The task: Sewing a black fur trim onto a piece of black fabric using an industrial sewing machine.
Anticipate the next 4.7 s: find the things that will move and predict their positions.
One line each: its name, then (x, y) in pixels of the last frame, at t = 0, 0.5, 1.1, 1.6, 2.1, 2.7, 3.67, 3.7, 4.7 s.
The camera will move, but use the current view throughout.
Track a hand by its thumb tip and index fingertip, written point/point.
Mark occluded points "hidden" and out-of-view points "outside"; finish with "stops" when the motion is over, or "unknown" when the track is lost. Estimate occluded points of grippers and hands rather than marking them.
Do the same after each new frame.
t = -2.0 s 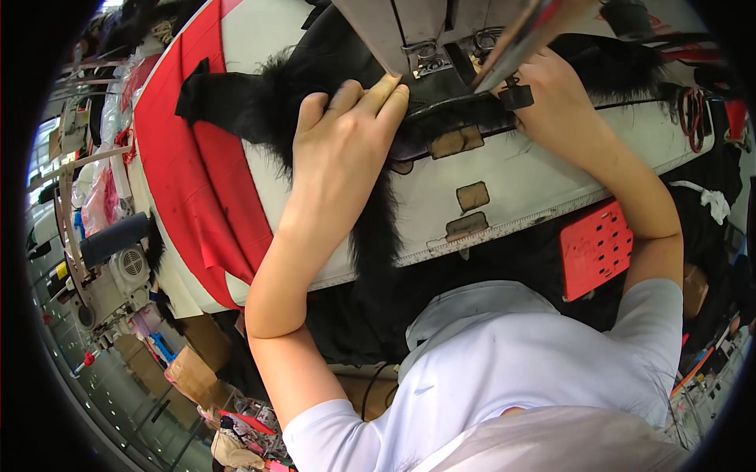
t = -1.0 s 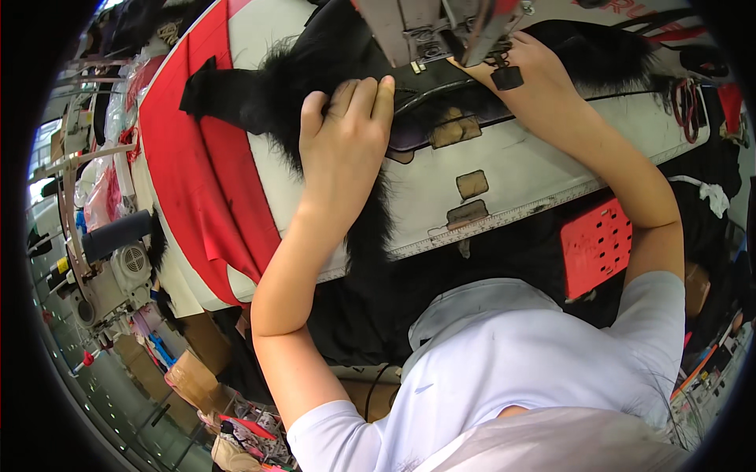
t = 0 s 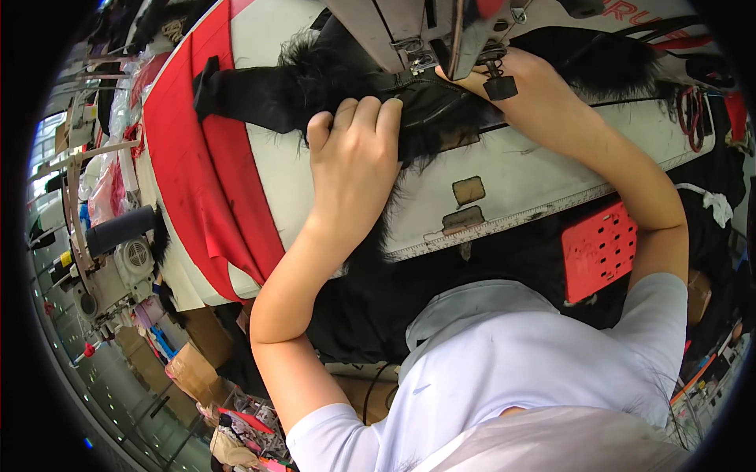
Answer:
black fabric piece: (372, 80) (372, 93) (374, 83) (365, 76) (358, 71) (346, 52) (363, 52) (363, 54) (373, 90)
black fur trim strip: (376, 236) (372, 231) (425, 228) (406, 229) (397, 227) (377, 216) (365, 207) (362, 210) (387, 217)
left hand: (377, 130)/(390, 110) (348, 177)/(343, 139) (414, 131)/(419, 99) (398, 130)/(409, 99) (402, 116)/(405, 94) (376, 107)/(380, 105) (367, 119)/(378, 104) (374, 112)/(388, 93) (354, 153)/(384, 129)
right hand: (487, 92)/(480, 85) (474, 94)/(447, 81) (480, 93)/(454, 76) (490, 94)/(445, 74) (489, 98)/(478, 90) (486, 88)/(474, 81) (408, 153)/(393, 127) (402, 150)/(389, 129) (461, 164)/(440, 148)

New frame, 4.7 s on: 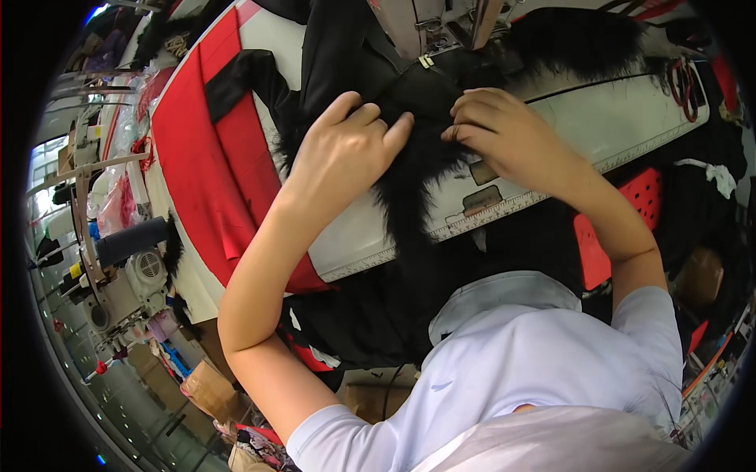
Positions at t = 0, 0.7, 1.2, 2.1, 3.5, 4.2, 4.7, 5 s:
black fabric piece: (384, 83) (397, 90) (390, 89) (395, 81) (386, 80) (362, 54) (378, 47) (376, 50)
black fur trim strip: (406, 203) (436, 230) (450, 201) (456, 220) (469, 200) (406, 190) (394, 188) (397, 197)
left hand: (369, 144)/(397, 119) (404, 171)/(435, 138) (412, 157)/(424, 133) (407, 141)/(424, 113) (465, 145)/(436, 105) (391, 116)/(414, 71) (383, 116)/(420, 73) (391, 120)/(423, 76)
right hand: (473, 148)/(453, 132) (460, 223)/(441, 206) (475, 145)/(450, 126) (479, 212)/(462, 200) (485, 146)/(458, 125) (482, 67)/(478, 57) (494, 77)/(479, 67) (493, 76)/(472, 67)

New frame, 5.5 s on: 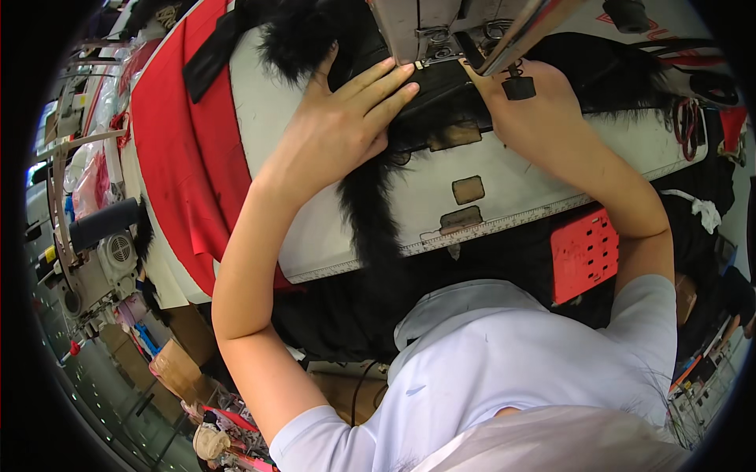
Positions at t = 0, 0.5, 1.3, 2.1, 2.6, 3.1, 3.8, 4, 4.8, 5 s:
black fabric piece: (378, 53) (378, 52) (372, 49) (383, 59) (397, 82) (386, 69) (414, 86) stops
black fur trim strip: (369, 206) (357, 204) (359, 201) (364, 222) (370, 233) (374, 257) (355, 219) (352, 219) (339, 218) (350, 221)
left hand: (371, 123)/(415, 81) (364, 128)/(411, 85) (368, 121)/(404, 83) (388, 126)/(410, 93) (360, 141)/(365, 124) (403, 137)/(414, 102) (370, 112)/(378, 108) unknown
right hand: (497, 98)/(491, 88) (498, 101)/(483, 88) (490, 90)/(452, 61) (491, 90)/(465, 63) (476, 90)/(455, 78) (492, 92)/(480, 86) (504, 93)/(495, 86) (508, 94)/(501, 87) (505, 100)/(474, 85) (506, 94)/(486, 80)

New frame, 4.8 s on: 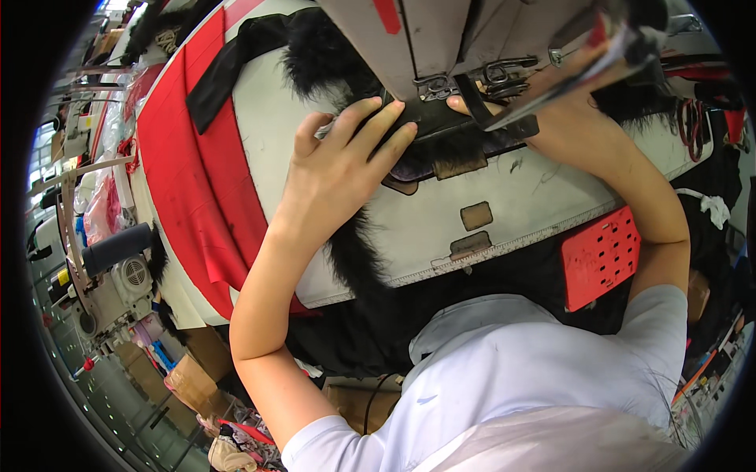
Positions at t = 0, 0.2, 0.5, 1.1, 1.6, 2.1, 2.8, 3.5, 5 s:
black fabric piece: (425, 116) (420, 117) (425, 113) (443, 109) (437, 112) (436, 113) (444, 118) (438, 105) (439, 106)
black fur trim strip: (352, 245) (363, 249) (390, 253) (408, 258) (405, 263) (414, 257) (413, 259) (372, 241) (369, 241)
left hand: (367, 154)/(401, 126) (355, 157)/(356, 120) (382, 209)/(387, 188) (423, 160)/(433, 134) (424, 159)/(432, 141) (397, 205)/(405, 182) (416, 160)/(423, 139) (392, 133)/(401, 122) (393, 127)/(404, 110)
right hand: (512, 121)/(480, 107) (512, 115)/(492, 101) (511, 112)/(499, 98) (504, 114)/(463, 106) (503, 121)/(474, 106) (511, 109)/(484, 92) (504, 118)/(479, 104) (503, 122)/(503, 112) (503, 108)/(493, 93)

